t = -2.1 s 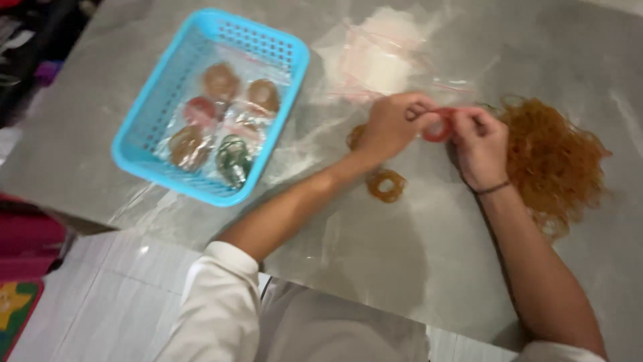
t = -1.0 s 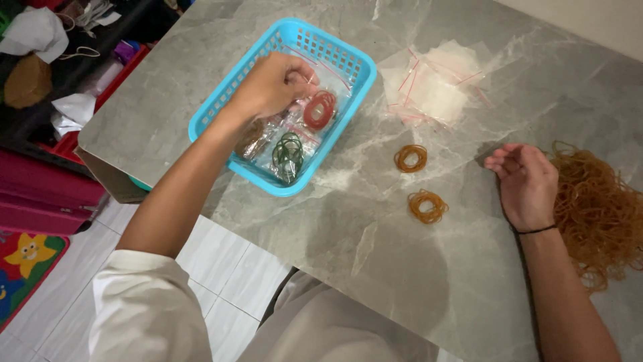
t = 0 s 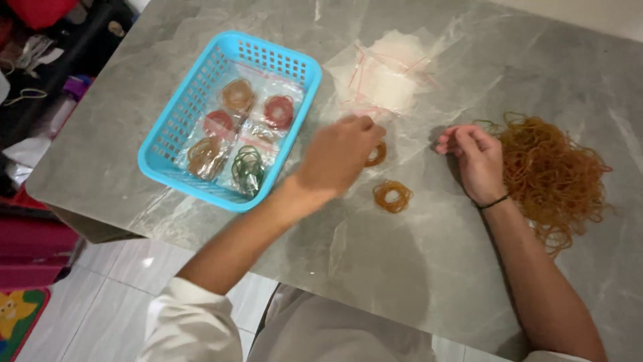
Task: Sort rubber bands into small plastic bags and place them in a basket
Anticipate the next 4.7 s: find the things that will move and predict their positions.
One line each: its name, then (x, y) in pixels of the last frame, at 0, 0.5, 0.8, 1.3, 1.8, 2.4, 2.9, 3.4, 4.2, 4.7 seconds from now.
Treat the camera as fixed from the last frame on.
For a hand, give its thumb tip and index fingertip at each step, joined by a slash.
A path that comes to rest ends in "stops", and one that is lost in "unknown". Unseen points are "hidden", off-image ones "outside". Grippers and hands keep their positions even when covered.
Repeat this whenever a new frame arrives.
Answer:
small clear zip bag: hidden hidden (358, 96) (393, 98) (426, 137) (438, 141) (434, 143) (449, 144) (437, 148) (425, 134)
left hand: (371, 144)/(374, 144) (375, 98)/(378, 104) (365, 101)/(366, 106) (407, 95)/(407, 94) (434, 123)/(426, 126) (446, 147)/(434, 142) (428, 141)/(428, 134) (440, 146)/(432, 149) (428, 124)/(423, 124) (417, 112)/(413, 114)
right hand: (459, 130)/(448, 132) (449, 135)/(438, 137) (443, 136)/(432, 138) (439, 139)/(433, 137) (431, 146)/(431, 143) (432, 144)/(439, 143) (438, 140)/(443, 144) (450, 139)/(453, 136) (426, 146)/(424, 142) (435, 140)/(435, 136)

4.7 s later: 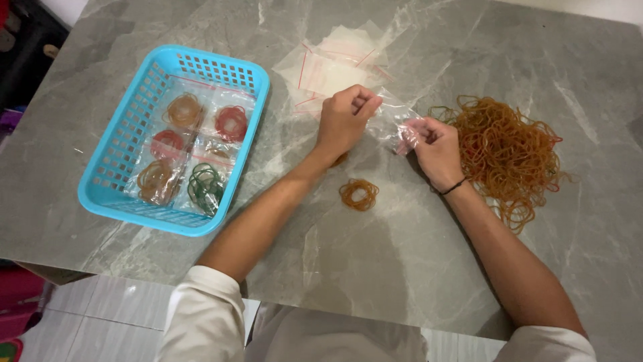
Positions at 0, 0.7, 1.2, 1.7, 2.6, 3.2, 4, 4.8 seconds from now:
small clear zip bag: (392, 123) (401, 132) (396, 120) (371, 87) (376, 100) (341, 137) (346, 142) (346, 142)
small bundle of brown rubber bands: (337, 158) (337, 158) (337, 158) (337, 158) (373, 139) (401, 134) stops
left hand: (381, 101)/(377, 103) (398, 158)/(410, 126) (406, 133)/(410, 101) (395, 99)/(387, 65) (399, 111)/(391, 81) (355, 150)/(356, 121) (359, 157)/(359, 128) (360, 157)/(357, 127)
right hand: (403, 128)/(403, 123) (401, 135)/(403, 137) (421, 119)/(408, 120) (348, 140)/(362, 146) (390, 137)/(395, 143) (414, 128)/(412, 120) (412, 127)/(414, 123) (423, 123)/(422, 118)

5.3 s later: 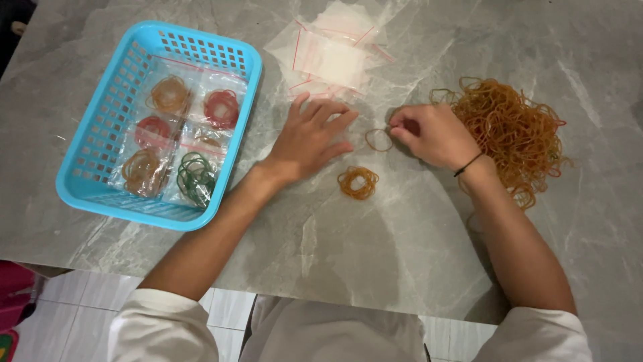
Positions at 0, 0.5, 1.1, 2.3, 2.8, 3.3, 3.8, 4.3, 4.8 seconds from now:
single brown rubber band: (379, 140) (373, 137) (374, 126) (354, 130) hidden hidden hidden hidden hidden
single brown rubber band: hidden hidden hidden hidden hidden hidden hidden (420, 96) (377, 133)
right hand: (392, 133)/(391, 128) (386, 145)/(393, 139) (386, 141)/(398, 135) (367, 144)/(359, 129) (366, 145)/(356, 129) (363, 149)/(353, 136) (417, 112)/(408, 101) (428, 99)/(429, 97) (384, 126)/(387, 124)

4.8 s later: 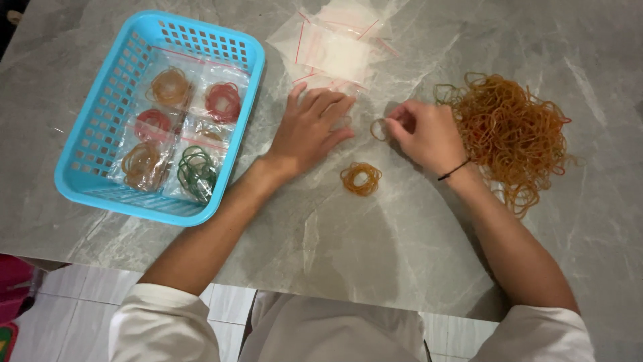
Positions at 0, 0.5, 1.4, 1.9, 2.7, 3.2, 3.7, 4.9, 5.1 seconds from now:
small clear zip bag: (340, 117) (342, 120) stops
single brown rubber band: (381, 129) (384, 133) (378, 137) (371, 123) (358, 130) hidden hidden hidden hidden
left hand: (354, 134)/(353, 99) (356, 138)/(355, 104) (359, 145)/(358, 112) (359, 146)/(358, 113) (360, 149)/(361, 117) (361, 147)/(360, 114) (360, 145)/(361, 112) stops
right hand: (388, 121)/(391, 119) (394, 145)/(398, 132) (390, 147)/(402, 139) (381, 133)/(394, 129) (362, 134)/(372, 131) (369, 144)/(360, 139) (365, 151)/(355, 146) (424, 113)/(427, 110) (422, 120)/(431, 120)

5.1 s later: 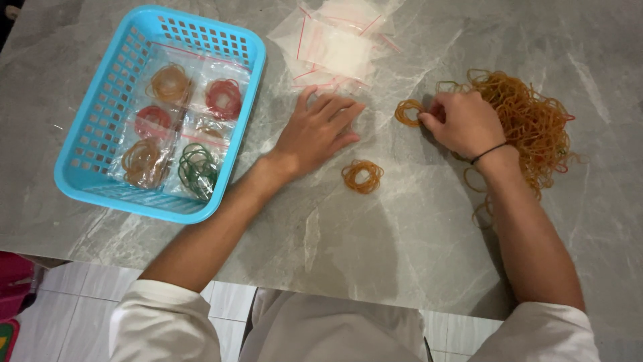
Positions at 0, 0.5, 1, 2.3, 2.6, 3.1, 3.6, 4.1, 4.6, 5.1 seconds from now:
single brown rubber band: hidden (407, 109) (379, 130) (370, 126) (366, 128) (370, 129) (385, 121) (386, 125) (384, 122) (378, 121)
right hand: (425, 118)/(434, 117) (419, 109)/(423, 110) (392, 138)/(399, 131) (382, 133)/(389, 130) (379, 134)/(380, 138) (374, 132)/(380, 142) (393, 132)/(402, 126) (394, 141)/(403, 125) (398, 130)/(404, 126) (393, 124)/(399, 120)

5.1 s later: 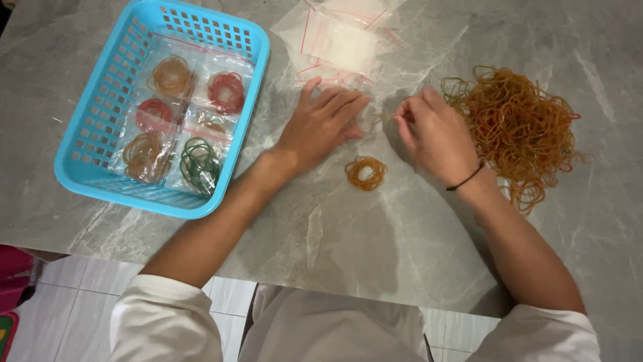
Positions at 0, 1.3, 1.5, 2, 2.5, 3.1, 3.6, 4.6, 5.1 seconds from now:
single brown rubber band: (383, 118) (365, 115) (366, 116) (367, 117) (368, 118) hidden hidden hidden hidden
right hand: (398, 121)/(404, 117) (376, 125)/(366, 114) (373, 130)/(361, 118) (371, 117)/(375, 112) (381, 117)/(380, 112) (369, 123)/(365, 117) (379, 133)/(367, 121) (441, 92)/(431, 88) (437, 94)/(440, 90)

